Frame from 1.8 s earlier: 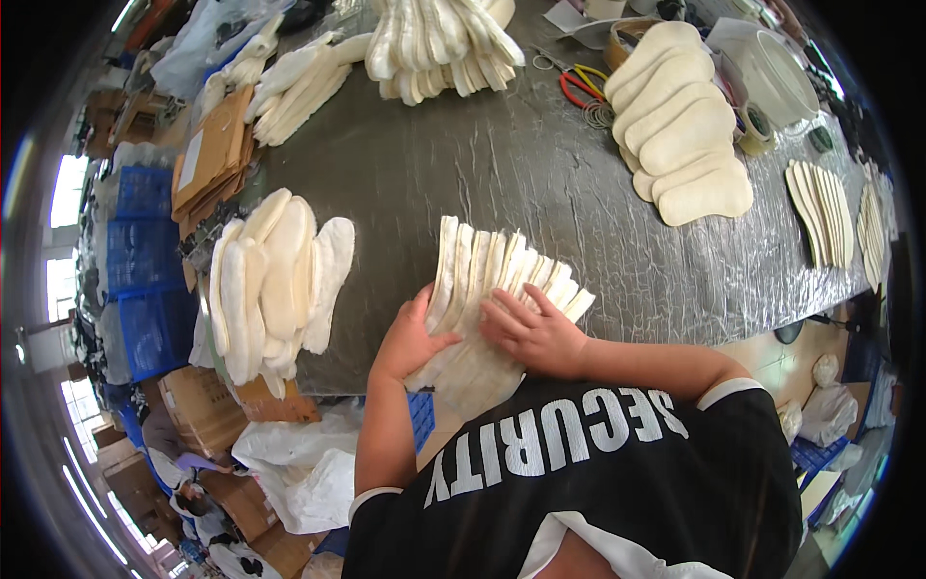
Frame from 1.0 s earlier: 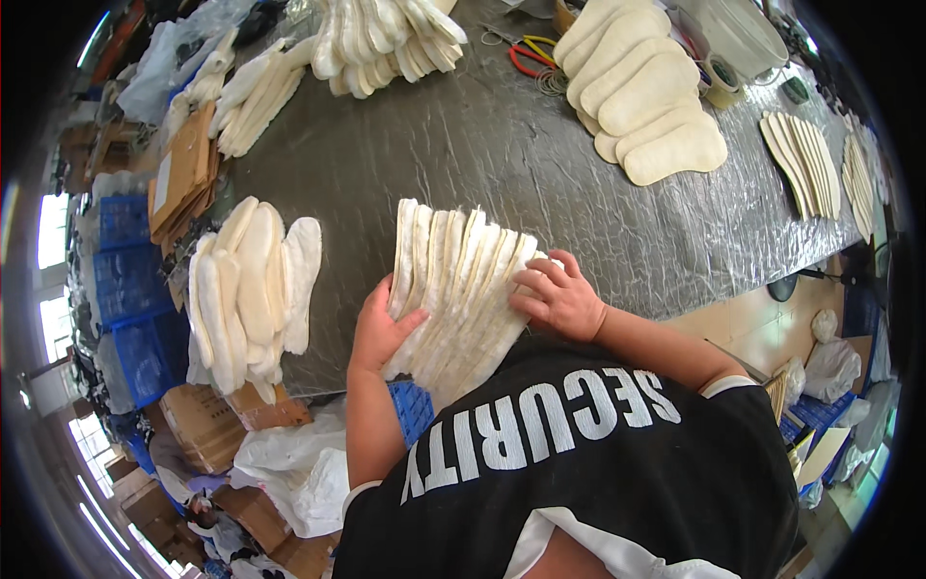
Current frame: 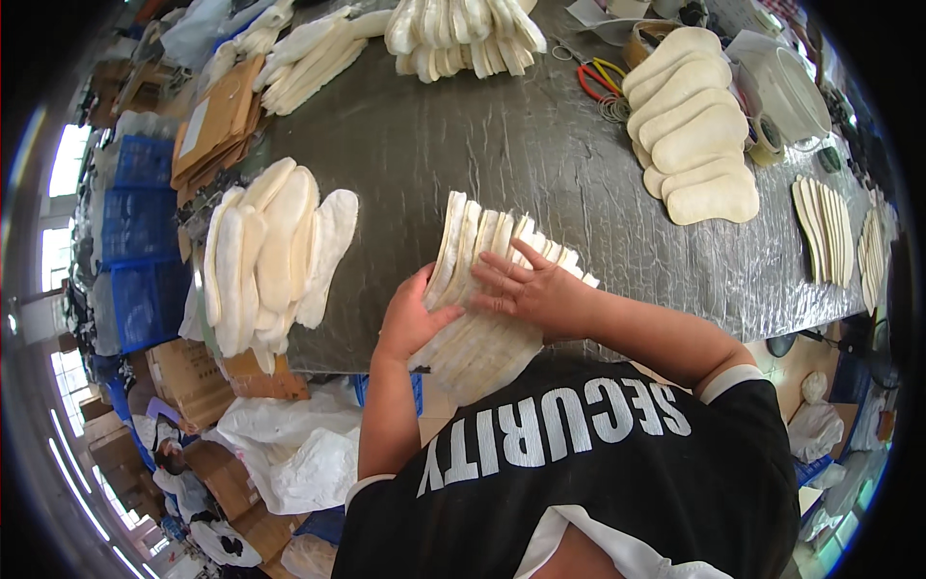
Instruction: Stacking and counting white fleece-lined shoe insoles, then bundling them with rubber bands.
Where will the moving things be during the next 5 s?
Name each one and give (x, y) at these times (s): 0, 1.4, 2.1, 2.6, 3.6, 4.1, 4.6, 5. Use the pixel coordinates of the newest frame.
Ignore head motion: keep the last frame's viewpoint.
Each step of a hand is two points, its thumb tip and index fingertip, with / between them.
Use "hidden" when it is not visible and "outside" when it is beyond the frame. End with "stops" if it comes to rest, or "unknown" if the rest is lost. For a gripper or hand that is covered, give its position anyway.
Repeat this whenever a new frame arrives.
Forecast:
bundle of white fleece insoles: (489, 301) (491, 294) (542, 260) (538, 279) (547, 286) (537, 282) (518, 310) (520, 320)
thin rubber band: hidden hidden hidden hidden (555, 61) (498, 166) (418, 280) hidden
left hand: (459, 310)/(439, 266) (491, 339)/(447, 269) (538, 334)/(503, 295) (513, 336)/(527, 268) (563, 79)/(557, 71) (490, 159)/(490, 157) (424, 284)/(416, 274) (479, 343)/(471, 297)
right hand: (533, 327)/(473, 302) (552, 366)/(559, 353) (530, 271)/(550, 207) (533, 339)/(540, 253) (525, 305)/(525, 270) (526, 306)/(522, 265) (525, 348)/(493, 299) (533, 362)/(492, 319)

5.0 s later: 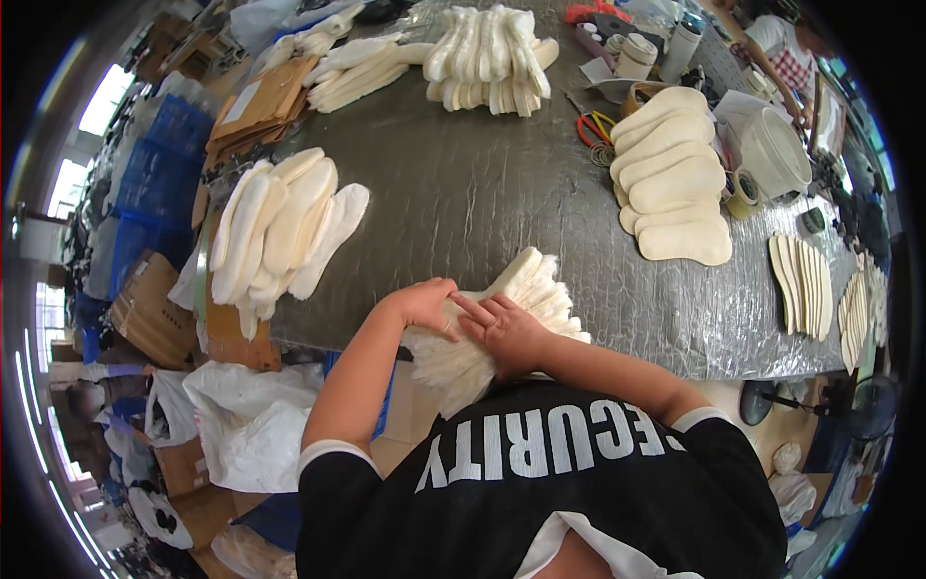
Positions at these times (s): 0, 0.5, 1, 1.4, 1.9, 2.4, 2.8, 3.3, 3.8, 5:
bundle of white fleece insoles: (492, 327) (491, 355) (486, 365) (456, 373) (443, 346) (491, 276) (489, 287) (478, 287) (477, 280) (479, 274)
thin rubber band: hidden hidden hidden (430, 440) (457, 394) (469, 325) (478, 263) (479, 294) (485, 300) (477, 285)
left hand: (450, 342)/(451, 302) (450, 411)/(445, 358) (448, 417)/(472, 403) (448, 462)/(447, 450) (496, 404)/(467, 385) (484, 314)/(460, 301) (459, 292)/(438, 277) (476, 309)/(468, 303) (471, 326)/(456, 330) (454, 290)/(431, 261)
right hand: (498, 368)/(466, 320) (502, 393)/(465, 376) (512, 399)/(453, 384) (479, 386)/(423, 351) (450, 359)/(407, 309) (484, 271)/(518, 215) (505, 249)/(501, 238) (489, 297)/(484, 261) (497, 292)/(520, 283) (498, 294)/(517, 247)

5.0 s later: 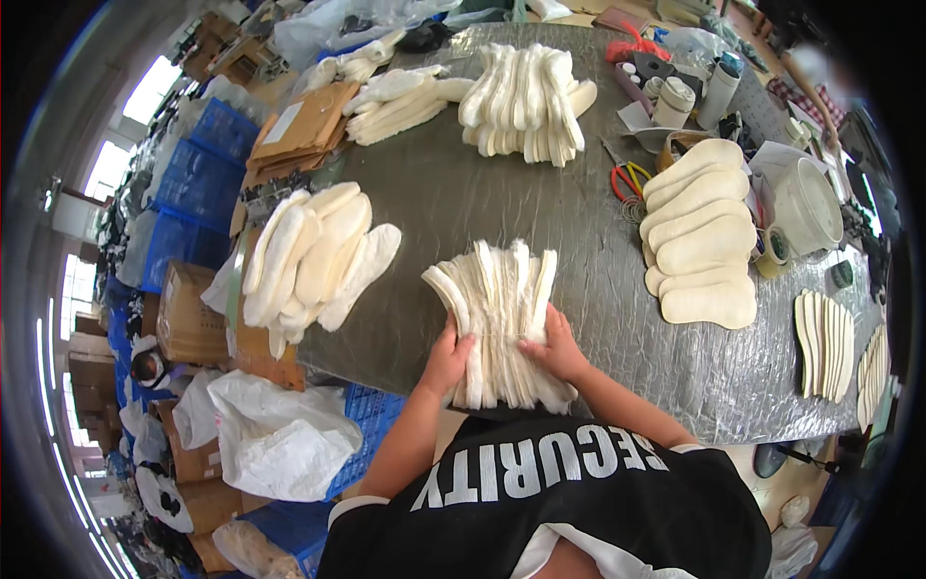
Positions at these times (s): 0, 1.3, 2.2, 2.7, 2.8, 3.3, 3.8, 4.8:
bundle of white fleece insoles: (499, 326) (491, 22) (504, 80) stops
stack of white fleece insoles: hidden hidden (290, 249) (295, 251) (299, 251) (471, 314) (504, 319) (549, 384)
left hand: (473, 340)/(454, 308) (454, 63)/(457, 40) (416, 258)/(408, 235) (291, 290)/(281, 258) (292, 294)/(291, 268) (467, 324)/(476, 304) (490, 325)/(491, 292) (517, 365)/(534, 351)
right hand: (516, 346)/(539, 301) (547, 29)/(545, 3) (548, 217)/(548, 213) (355, 303)/(358, 298) (363, 309)/(366, 301) (488, 309)/(493, 298) (519, 327)/(516, 305) (559, 358)/(535, 352)

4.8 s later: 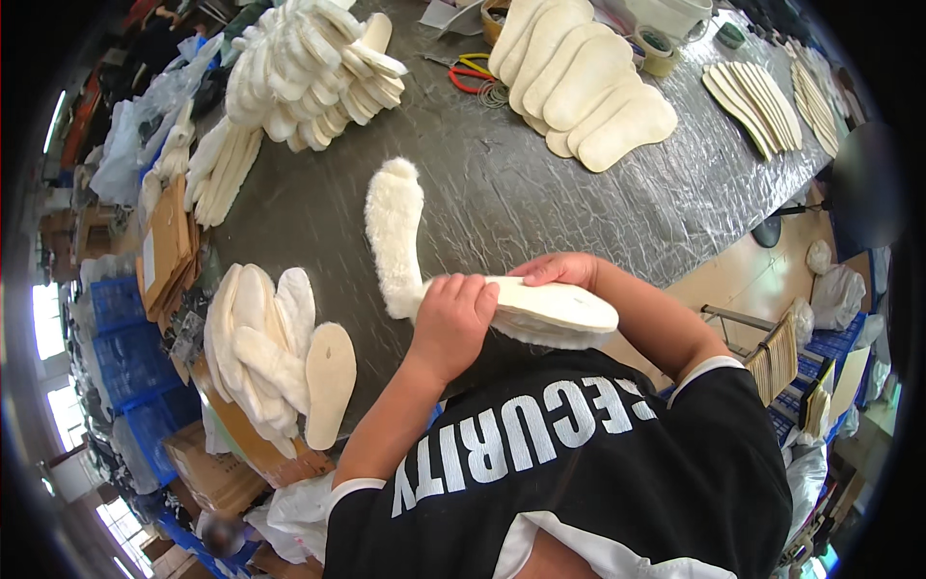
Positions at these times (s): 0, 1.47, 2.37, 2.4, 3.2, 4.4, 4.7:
stack of white fleece insoles: (528, 308) (474, 323) (448, 343) (449, 344) (439, 353) (431, 347) (431, 341)
white fleece insole: (272, 368) (272, 368) (272, 368) (272, 368) (331, 345) hidden hidden
white fleece insole: hidden hidden (236, 328) (236, 328) (236, 328) (247, 323) (274, 319)
left hand: (486, 311)/(491, 288) (436, 329)/(450, 311) (444, 360)/(441, 328) (446, 361)/(443, 328) (333, 359)/(334, 322) (276, 342)/(250, 334) (297, 343)/(277, 310)
right hand: (521, 276)/(494, 284) (488, 317)/(472, 309) (456, 347)/(432, 343) (454, 347)/(429, 342) (462, 341)/(436, 337) (454, 344)/(423, 335) (454, 344)/(426, 337)

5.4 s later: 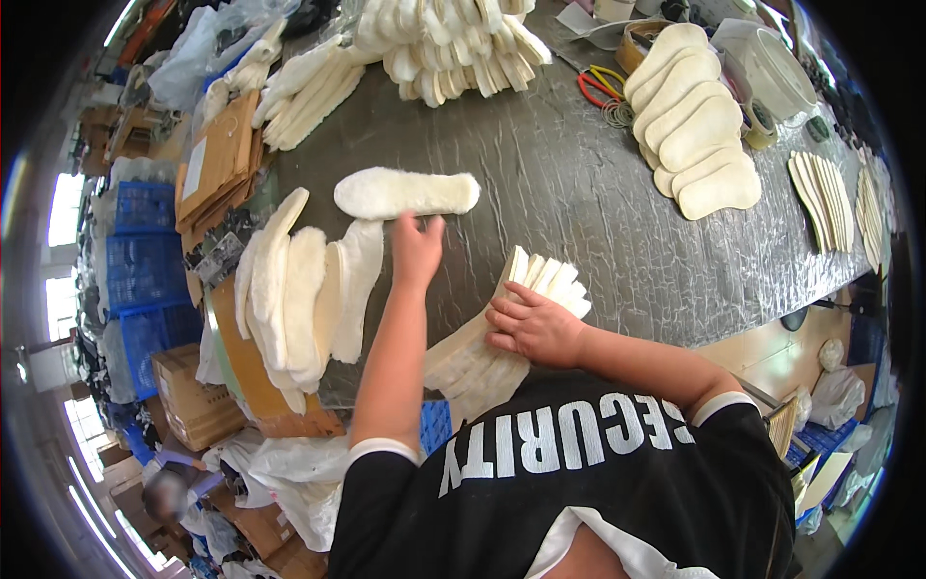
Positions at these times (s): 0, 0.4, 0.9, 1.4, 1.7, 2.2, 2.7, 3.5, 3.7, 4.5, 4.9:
stack of white fleece insoles: (506, 330) (504, 328) (507, 329) (499, 329) (497, 325) (499, 325) (493, 325) (492, 319) (495, 318) (493, 325) (489, 319)
white fleece insole: (407, 193) (408, 186) (501, 239) (486, 288) hidden hidden hidden hidden hidden hidden hidden
white fleece insole: (357, 287) (357, 287) (357, 287) (357, 287) (357, 287) (354, 274) (357, 287) (461, 299) hidden hidden hidden
white fleece insole: (271, 258) (271, 258) (271, 258) (271, 258) (271, 258) (271, 258) (271, 258) (271, 258) (271, 258) (440, 303) (454, 286)
left hand: (431, 232)/(406, 223) (389, 197)/(352, 205) (475, 249)/(438, 199) (456, 330)/(467, 290) (461, 336)/(470, 307) (354, 299)/(353, 279) (414, 295)/(403, 274) (471, 290)/(483, 281) (452, 294)/(456, 283) (400, 338)/(410, 301) (441, 312)/(452, 288)

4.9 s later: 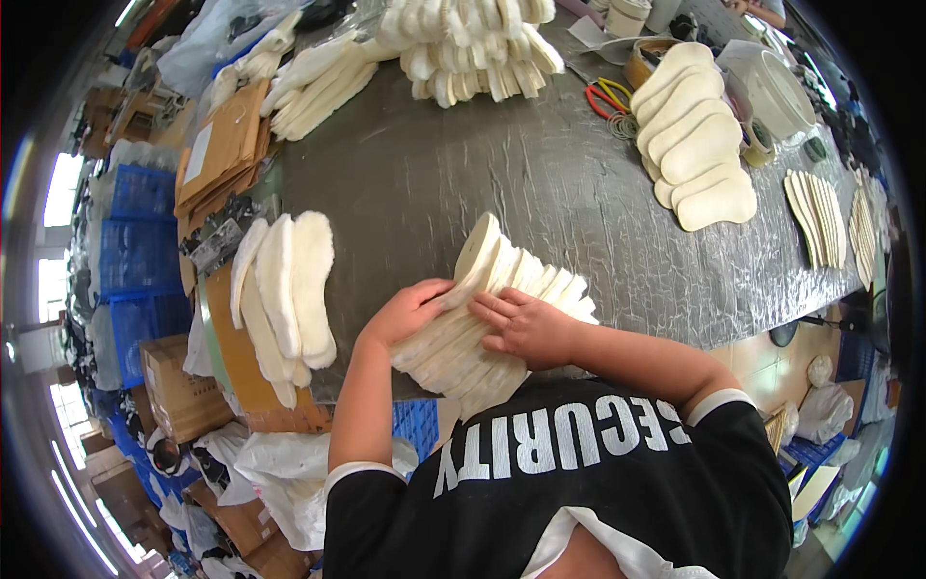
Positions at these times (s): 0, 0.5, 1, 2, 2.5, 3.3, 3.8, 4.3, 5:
stack of white fleece insoles: (489, 318) (522, 300) (532, 294) (560, 302) (559, 296) (580, 295) (561, 296) (516, 352) (519, 357)
thin rubber band: hidden hidden hidden hidden hidden hidden (505, 165) (455, 320) hidden
left hand: (442, 310)/(453, 287) (484, 313)/(481, 267) (472, 283)/(496, 259) (522, 323)/(528, 286) (530, 311)/(536, 258) (585, 115)/(582, 114) (483, 157)/(489, 155) (473, 343)/(446, 303) (496, 411)/(488, 373)
right hand: (514, 351)/(494, 341) (551, 333)/(533, 320) (563, 331)/(540, 305) (565, 323)/(539, 289) (562, 313)/(541, 262) (543, 309)/(533, 273) (564, 308)/(545, 270) (544, 364)/(491, 349) (547, 359)/(500, 368)

